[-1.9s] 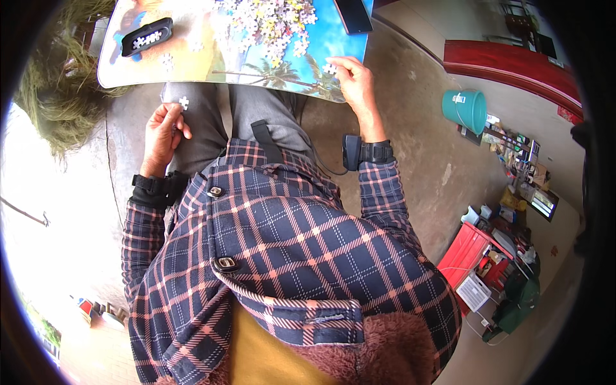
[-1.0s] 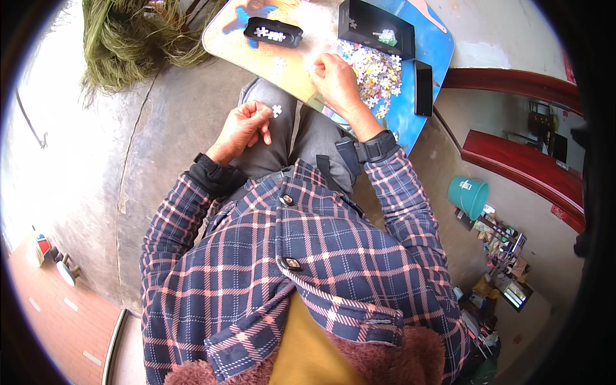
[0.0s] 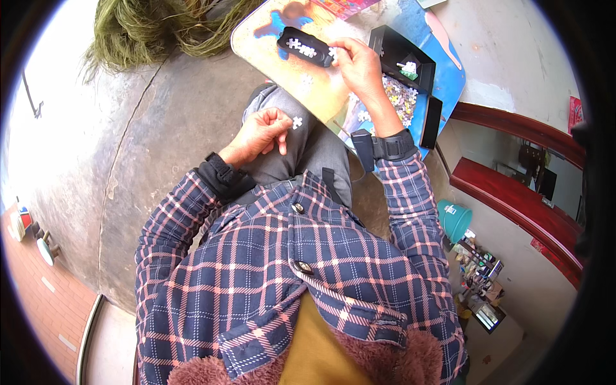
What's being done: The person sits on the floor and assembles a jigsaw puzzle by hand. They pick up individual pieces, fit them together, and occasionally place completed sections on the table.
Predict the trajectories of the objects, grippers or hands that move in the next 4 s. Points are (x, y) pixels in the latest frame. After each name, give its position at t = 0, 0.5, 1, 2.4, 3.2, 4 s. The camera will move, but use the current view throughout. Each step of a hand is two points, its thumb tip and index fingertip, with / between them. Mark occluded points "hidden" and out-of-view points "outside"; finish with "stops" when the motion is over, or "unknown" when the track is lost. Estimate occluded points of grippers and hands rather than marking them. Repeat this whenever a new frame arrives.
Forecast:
handful of puzzle pieces: hidden hidden hidden (281, 124) (287, 132) (293, 129)
small white puzzle piece: (333, 53) (335, 49) hidden (321, 118) hidden (318, 114)
left hand: (289, 121)/(286, 127) (290, 120)/(287, 127) (289, 119)/(286, 126) (289, 111)/(296, 113) (305, 116)/(313, 118) (304, 109)/(313, 116)
right hand: (338, 51)/(332, 45) (330, 47)/(325, 42) (325, 93)/(323, 89) (328, 117)/(326, 122) (398, 164)/(396, 164) (328, 121)/(329, 114)

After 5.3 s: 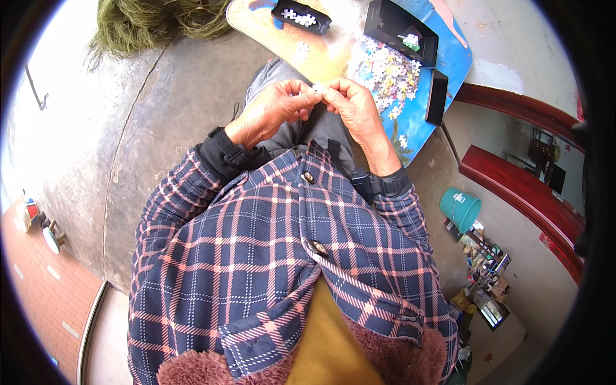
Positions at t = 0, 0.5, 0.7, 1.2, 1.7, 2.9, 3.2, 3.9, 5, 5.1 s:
small white puzzle piece: (318, 90) (314, 89) (319, 75) (320, 56) hidden hidden hidden hidden hidden hidden
small white puzzle piece: hidden hidden hidden hidden (307, 85) (322, 76) (321, 75) (320, 78) (328, 73) (327, 73)
left hand: (317, 94)/(313, 101) (306, 89)/(303, 94) (299, 86)/(301, 91) (286, 74)/(308, 78) (282, 66)/(316, 77) (285, 66)/(316, 76) (289, 69)/(315, 77) (296, 91)/(315, 81) (293, 86)/(303, 90) (293, 85)/(304, 90)
right hand: (323, 90)/(320, 92) (321, 87)/(318, 92) (324, 72)/(324, 81) (322, 57)/(323, 61) (323, 83)/(317, 72) (328, 73)/(327, 74) (328, 72)/(326, 74) (328, 75)/(329, 80) (334, 73)/(332, 77) (334, 72)/(332, 78)

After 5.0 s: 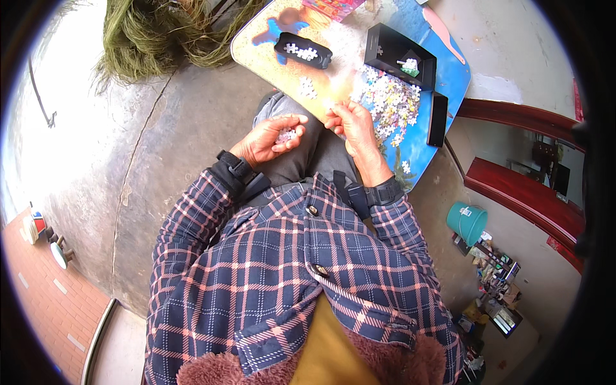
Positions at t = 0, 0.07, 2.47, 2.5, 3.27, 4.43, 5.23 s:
small white puzzle piece: (328, 105) (328, 104) (327, 103) (327, 103) (335, 107) (335, 110) (325, 66)
right hand: (334, 104)/(333, 108) (334, 104)/(333, 109) (326, 109)/(331, 101) (326, 110)/(331, 100) (332, 110)/(338, 103) (338, 116)/(341, 105) (332, 65)/(329, 64)

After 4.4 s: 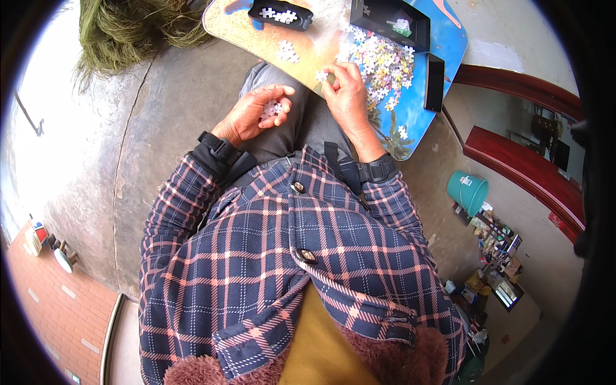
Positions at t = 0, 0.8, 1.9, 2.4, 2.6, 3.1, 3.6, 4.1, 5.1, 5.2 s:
handful of puzzle pieces: hidden (273, 111) (283, 91) (280, 92) (280, 95) (279, 94) (279, 95) hidden hidden hidden
small white puzzle piece: (321, 76) (306, 31) hidden hidden hidden hidden hidden hidden hidden hidden
small white puzzle piece: hidden hidden hidden (304, 80) (309, 79) (321, 73) (317, 76) (303, 69) (307, 70) (306, 65)
right hand: (325, 83)/(327, 71) (313, 29)/(311, 28) (307, 90)/(309, 78) (313, 86)/(317, 80) (322, 83)/(324, 76) (329, 73)/(328, 79) (325, 73)/(324, 80) (310, 71)/(308, 74) (316, 67)/(313, 71) (311, 61)/(310, 65)

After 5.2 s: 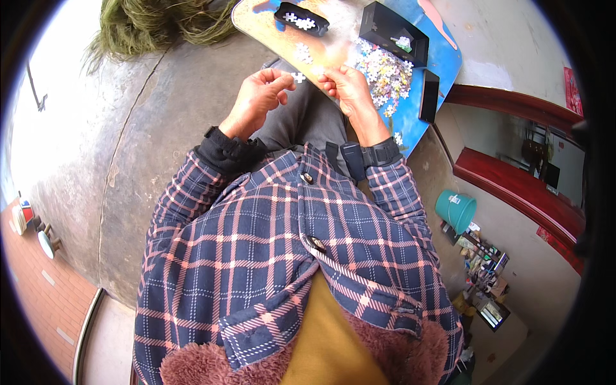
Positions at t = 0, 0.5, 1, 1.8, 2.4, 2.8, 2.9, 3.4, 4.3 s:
small white puzzle piece: (318, 71) (313, 72) (314, 79) (307, 78) hidden hidden hidden (309, 84) (307, 82)
left hand: (292, 76)/(290, 82) (293, 76)/(292, 82) (301, 82)/(299, 84) (301, 80)/(305, 89) (294, 75)/(303, 88) (296, 76)/(303, 90) (297, 76)/(302, 89) stops
right hand: (323, 68)/(322, 72) (319, 75)/(315, 81) (315, 79)/(313, 84) (314, 80)/(308, 78) (300, 100)/(304, 80) (304, 88)/(308, 84) (304, 86)/(305, 84) (311, 82)/(310, 85) (310, 84)/(308, 85)

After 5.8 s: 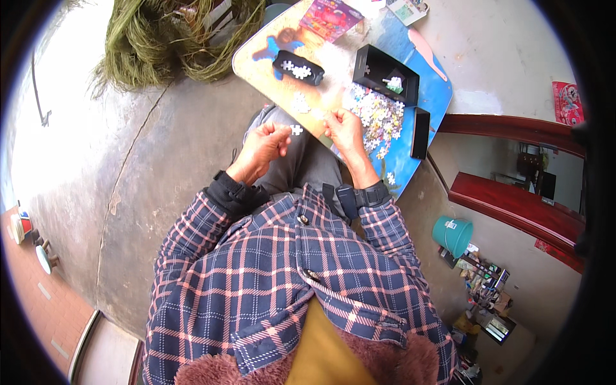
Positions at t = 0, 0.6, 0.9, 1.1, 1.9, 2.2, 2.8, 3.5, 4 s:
colorful cardboard puzzle box: (330, 17) (330, 17) (330, 17) (330, 17) (330, 17) (336, 12) (331, 36) (330, 26) outside
small white puzzle piece: (296, 129) (297, 136) (297, 138) (298, 139) (299, 140) (301, 141) stops
small white puzzle piece: (319, 114) (319, 120) (319, 118) (320, 119) (350, 38) (340, 37) (349, 36) (360, 36) hidden
left hand: (289, 128)/(288, 134) (291, 134)/(288, 138) (292, 136)/(289, 140) (292, 136)/(288, 140) (293, 137)/(290, 141) (294, 138)/(292, 142) stops
right hand: (323, 113)/(324, 119) (324, 117)/(322, 122) (325, 119)/(322, 123) (324, 119)/(321, 123) (355, 38)/(361, 40) (348, 37)/(353, 36) (351, 60)/(354, 55) (372, 38)/(376, 41) outside

